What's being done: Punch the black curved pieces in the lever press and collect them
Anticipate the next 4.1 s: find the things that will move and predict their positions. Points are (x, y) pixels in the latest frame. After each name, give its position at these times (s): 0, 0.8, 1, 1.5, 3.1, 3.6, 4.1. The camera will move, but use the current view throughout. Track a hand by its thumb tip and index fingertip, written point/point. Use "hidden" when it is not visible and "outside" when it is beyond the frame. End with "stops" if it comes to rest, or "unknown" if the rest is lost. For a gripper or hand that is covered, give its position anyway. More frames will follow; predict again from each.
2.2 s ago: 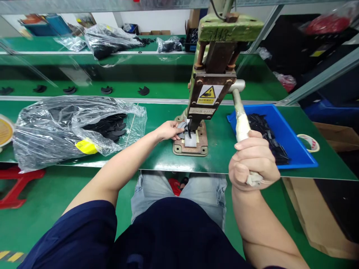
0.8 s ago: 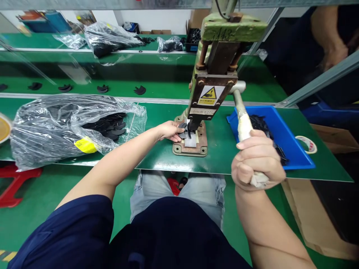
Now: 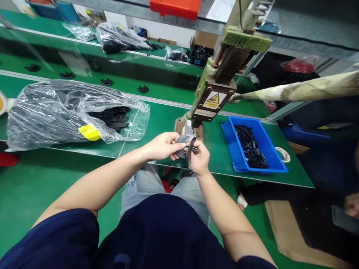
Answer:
black curved piece assembly: (186, 146) (180, 139) (181, 138) (179, 143) hidden hidden hidden
left hand: (188, 145)/(177, 145) (185, 143)/(174, 147) (185, 141)/(176, 146) (184, 140)/(168, 145) (165, 132)/(162, 138) (166, 135)/(162, 136) (174, 147)/(175, 137)
right hand: (183, 146)/(184, 145) (180, 148)/(178, 144) (181, 147)/(180, 142) (181, 147)/(180, 143) (236, 147)/(239, 145) unknown

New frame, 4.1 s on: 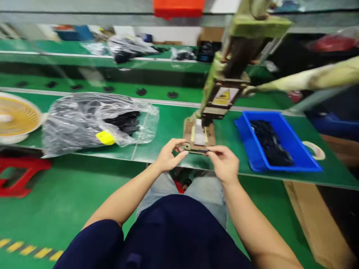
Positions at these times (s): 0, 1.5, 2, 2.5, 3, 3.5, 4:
tape-wrapped press lever: (309, 79) (309, 79) (309, 79) (309, 79) (309, 79) (351, 83) (257, 130)
thin black plastic strip: (197, 151) hidden hidden hidden (184, 132) (201, 133) (203, 133)
left hand: (187, 151)/(187, 141) (174, 154)/(172, 143) unknown

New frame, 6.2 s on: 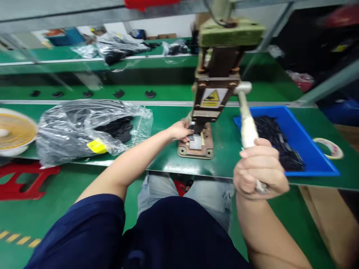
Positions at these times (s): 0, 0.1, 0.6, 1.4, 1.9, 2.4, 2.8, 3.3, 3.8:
tape-wrapped press lever: (248, 131) (252, 130) (249, 128) (248, 131) (248, 132) (248, 131) (261, 124) outside outside
black curved piece: (191, 131) (194, 133) (193, 133) (193, 133) (193, 133) (193, 133) (194, 133) (185, 147) (189, 158)
flat black curved piece: hidden hidden hidden (174, 131) (187, 130) (187, 131) (188, 132) (180, 146) (184, 154)
left hand: (196, 132)/(193, 130) (194, 131)/(193, 130) (126, 140)/(123, 132) (177, 132)/(178, 128) (189, 131)/(186, 131) (193, 132)/(186, 131) (193, 131)/(186, 132) (185, 142)/(176, 144) (192, 152)/(181, 152)
right hand: (244, 175)/(244, 177) (243, 173)/(245, 176) (243, 172)/(247, 171) (242, 171)/(245, 175) (243, 172)/(244, 175) (246, 173)/(247, 175) (281, 163)/(294, 150) (195, 152)/(199, 144) (189, 157)/(191, 153)

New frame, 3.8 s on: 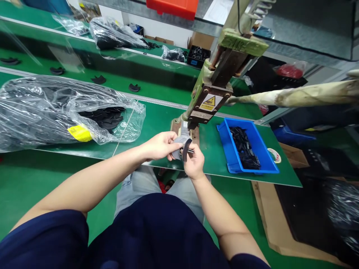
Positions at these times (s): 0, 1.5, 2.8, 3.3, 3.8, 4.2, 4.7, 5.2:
tape-wrapped press lever: (297, 96) (297, 96) (297, 96) (297, 96) (297, 96) (297, 96) (297, 96) (312, 98)
black curved piece: (186, 149) (160, 124) hidden hidden hidden hidden hidden hidden
flat black curved piece: (179, 148) (160, 130) hidden hidden hidden hidden hidden hidden
thin black plastic strip: hidden hidden hidden hidden (208, 151) (186, 153) (183, 156) (184, 132)
left hand: (188, 146)/(177, 145) (165, 124)/(158, 126) (165, 127)/(162, 125) (161, 127)/(159, 125) (198, 158)/(200, 148) (185, 155)/(186, 152) (183, 160)/(186, 155) (181, 132)/(183, 132)
right hand: (182, 151)/(183, 148) (199, 159)/(199, 151) unknown

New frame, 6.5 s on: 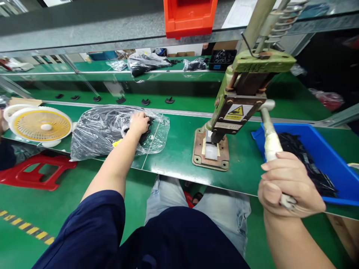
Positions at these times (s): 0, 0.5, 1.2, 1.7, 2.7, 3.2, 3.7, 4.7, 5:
black curved piece: hidden (156, 124) (166, 143) (177, 143) (205, 142) (206, 142) (208, 146) (211, 145) (211, 145)
flat black curved piece: hidden hidden hidden hidden hidden hidden hidden (149, 126) (157, 126)
left hand: (149, 125)/(149, 122) (157, 126)/(156, 126) (167, 145)/(166, 142) unknown
right hand: (260, 182)/(267, 188) (266, 183)/(268, 189) (265, 181)/(268, 188) (266, 182)/(268, 189) (269, 186)/(267, 188) (269, 185)/(269, 189) unknown

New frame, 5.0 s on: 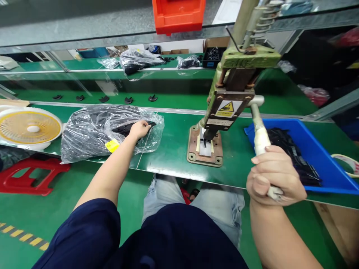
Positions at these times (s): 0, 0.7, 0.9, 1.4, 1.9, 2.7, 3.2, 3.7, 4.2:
tape-wrapped press lever: (261, 140) (261, 140) (262, 141) (260, 140) (261, 141) outside outside stops
black curved piece: (205, 140) (205, 140) (205, 140) (205, 140) (205, 140) (202, 141) (204, 161) (195, 155) (178, 133)
flat black curved piece: (151, 124) (194, 138) (196, 139) (197, 140) (198, 139) (195, 142) (196, 159) (192, 159) (180, 139)
left hand: (151, 126)/(148, 128) (201, 138)/(194, 138) (201, 137)/(196, 138) (202, 138)/(194, 138) (204, 139)/(194, 138) (201, 138)/(193, 140) (204, 156)/(193, 157) (199, 157)/(190, 154) (182, 135)/(175, 140)
right hand: (254, 174)/(257, 180) (257, 176)/(257, 180) (257, 175)/(257, 180) (258, 177)/(256, 181) (259, 177)/(257, 181) (310, 122)/outside (198, 162)/(200, 159) (199, 165)/(197, 161) (211, 167)/(211, 154)

